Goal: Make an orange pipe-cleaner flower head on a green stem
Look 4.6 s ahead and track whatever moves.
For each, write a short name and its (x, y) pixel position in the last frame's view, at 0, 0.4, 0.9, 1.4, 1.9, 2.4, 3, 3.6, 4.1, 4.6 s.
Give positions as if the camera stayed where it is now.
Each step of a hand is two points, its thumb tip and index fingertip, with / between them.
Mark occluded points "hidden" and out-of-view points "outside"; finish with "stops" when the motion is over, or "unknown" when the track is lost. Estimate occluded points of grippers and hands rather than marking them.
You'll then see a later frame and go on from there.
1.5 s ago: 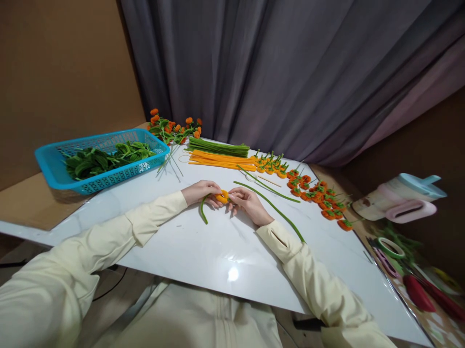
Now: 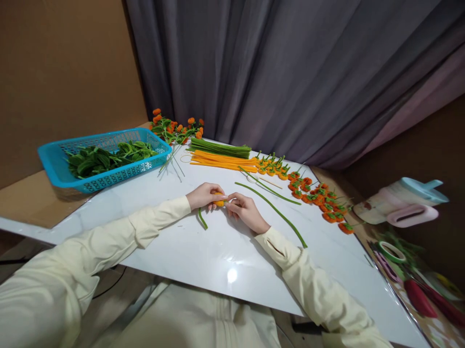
orange pipe-cleaner flower head on green stem: (220, 202) (219, 201) (221, 200) (222, 201) (222, 201) (222, 200) (223, 199) (223, 196) (224, 198) (234, 184)
left hand: (232, 198)/(225, 198) (229, 195)/(223, 196) (229, 193)/(222, 192) (230, 193)/(224, 197) (230, 194)/(225, 198) (228, 194)/(227, 197) (229, 192)/(229, 195) (226, 192)/(229, 191) (226, 194)/(229, 194) (233, 178)/(234, 174)
right hand: (225, 204)/(226, 204) (225, 203)/(224, 202) (222, 205)/(225, 197) (225, 203)/(225, 201) (226, 203)/(224, 203) (225, 205)/(223, 203) (229, 204)/(225, 207) (230, 202)/(225, 201) (231, 205)/(226, 208) (243, 193)/(236, 193)

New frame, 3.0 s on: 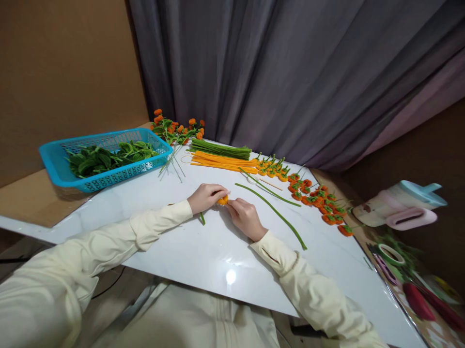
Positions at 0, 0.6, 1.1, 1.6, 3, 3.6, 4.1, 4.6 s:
orange pipe-cleaner flower head on green stem: (223, 200) (223, 197) (224, 199) (234, 185) hidden (239, 183) stops
left hand: (229, 193)/(229, 196) (226, 193)/(229, 191) (226, 195)/(229, 195) (233, 179)/(234, 175) unknown
right hand: (228, 204)/(225, 207) (230, 203)/(225, 202) (230, 205)/(226, 208) (243, 194)/(236, 194) unknown

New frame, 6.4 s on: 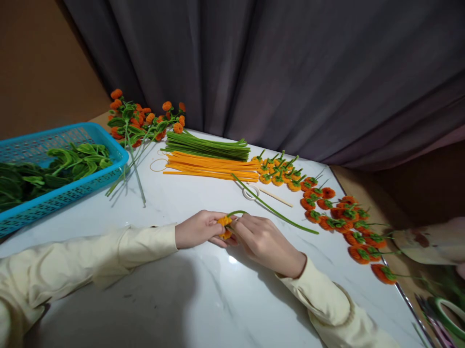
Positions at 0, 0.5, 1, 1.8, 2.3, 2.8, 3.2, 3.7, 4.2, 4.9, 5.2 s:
orange pipe-cleaner flower head on green stem: (225, 225) (223, 221) (221, 220) (227, 226) (233, 223) (230, 239) (223, 221) (222, 222) (222, 224) (229, 215) (231, 220)
left hand: (233, 234)/(239, 228) (231, 226)/(237, 219) (223, 226)/(233, 211) (233, 216)/(231, 216) (230, 206)/(222, 217) (239, 247)/(229, 245) (238, 217)/(228, 228) (236, 218)/(226, 230) (236, 219)/(226, 231) (225, 205)/(222, 203) (226, 207)/(223, 205)
right hand: (234, 232)/(237, 240) (229, 233)/(232, 239) (233, 238)/(235, 247) (245, 233)/(236, 237) (252, 231)/(239, 232) (244, 238)/(240, 245) (240, 234)/(235, 237) (241, 231)/(235, 236) (239, 230)/(237, 241) (240, 218)/(234, 210) (239, 218)/(232, 209)

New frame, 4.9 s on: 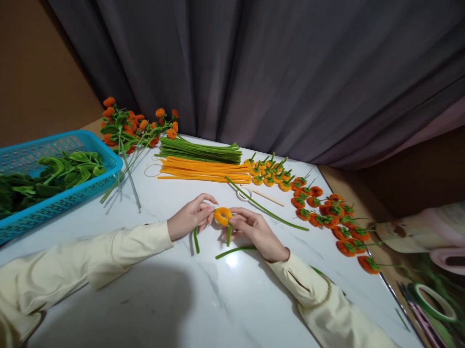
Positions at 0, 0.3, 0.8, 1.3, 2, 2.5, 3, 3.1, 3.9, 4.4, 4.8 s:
orange pipe-cleaner flower head on green stem: (223, 217) (224, 221) (227, 220) (229, 218) (223, 225) (221, 236) (228, 216) (229, 215) (226, 230) (223, 230) (223, 223)
left hand: (218, 207)/(216, 205) (220, 209)/(217, 207) (222, 215)/(215, 218) (220, 209)/(215, 214) (225, 212)/(219, 215) (228, 219)/(225, 218) (216, 201)/(211, 199) (218, 208)/(212, 196) (219, 229)/(216, 232) (212, 227)/(209, 231) (208, 222)/(201, 228)
right hand: (233, 218)/(228, 211) (232, 218)/(225, 210) (231, 219)/(225, 210) (235, 217)/(228, 210) (227, 223)/(222, 211) (220, 232)/(221, 221) (233, 214)/(236, 200) (234, 213)/(239, 198) (226, 237)/(220, 235) (227, 242)/(226, 225) (238, 232)/(231, 229)

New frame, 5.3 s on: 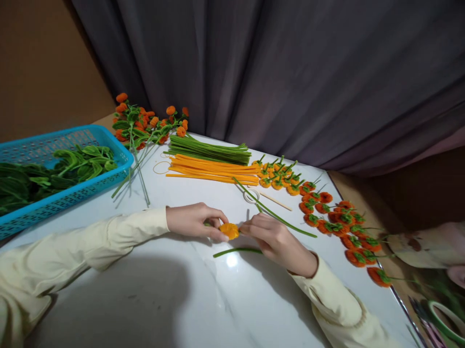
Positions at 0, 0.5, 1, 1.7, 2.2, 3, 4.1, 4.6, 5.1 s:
orange pipe-cleaner flower head on green stem: (229, 231) (223, 238) (227, 235) (231, 233) (230, 217) (231, 221) (230, 225) (230, 225) (227, 230)
left hand: (227, 240)/(230, 231) (233, 245)/(228, 248) (225, 230)/(232, 230) (219, 225)/(225, 229) (233, 217)/(230, 224) (230, 222)/(227, 219) (228, 227)/(228, 221) (228, 219)/(227, 217) (231, 223)/(224, 224)
right hand: (252, 231)/(237, 236) (253, 236)/(240, 244) (253, 232)/(241, 240) (256, 233)/(244, 245) (244, 231)/(236, 236) (237, 222)/(233, 218) (236, 225)/(230, 224) (231, 227)/(229, 222) (233, 230)/(229, 227)

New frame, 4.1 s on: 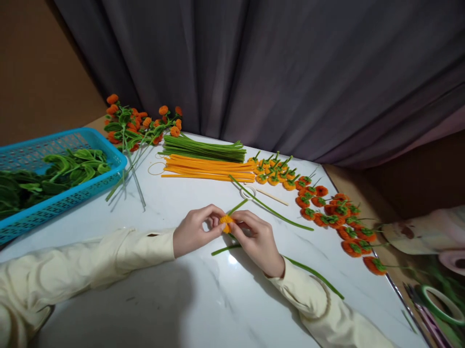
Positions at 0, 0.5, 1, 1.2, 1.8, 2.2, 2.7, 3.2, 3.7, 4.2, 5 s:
orange pipe-cleaner flower head on green stem: (227, 223) (227, 223) (225, 228) (224, 229) (230, 216) (224, 216) (225, 214) (226, 222) (225, 223) (225, 219) (227, 216)
left hand: (225, 225)/(225, 219) (225, 217)/(224, 216) (228, 221)/(221, 223) (226, 222)/(221, 227) (224, 220)/(224, 211) (227, 216)/(231, 207) (227, 220)/(226, 201) (228, 221)/(228, 217) (227, 224)/(227, 222) (226, 221)/(223, 214) (227, 221)/(224, 207)
right hand: (233, 223)/(227, 222) (228, 225)/(226, 220) (230, 227)/(226, 225) (230, 229)/(225, 226) (236, 224)/(232, 221) (235, 228)/(226, 219) (228, 232)/(231, 211) (228, 231)/(225, 215) (230, 231)/(224, 219) (233, 229)/(225, 217) (236, 228)/(231, 215)

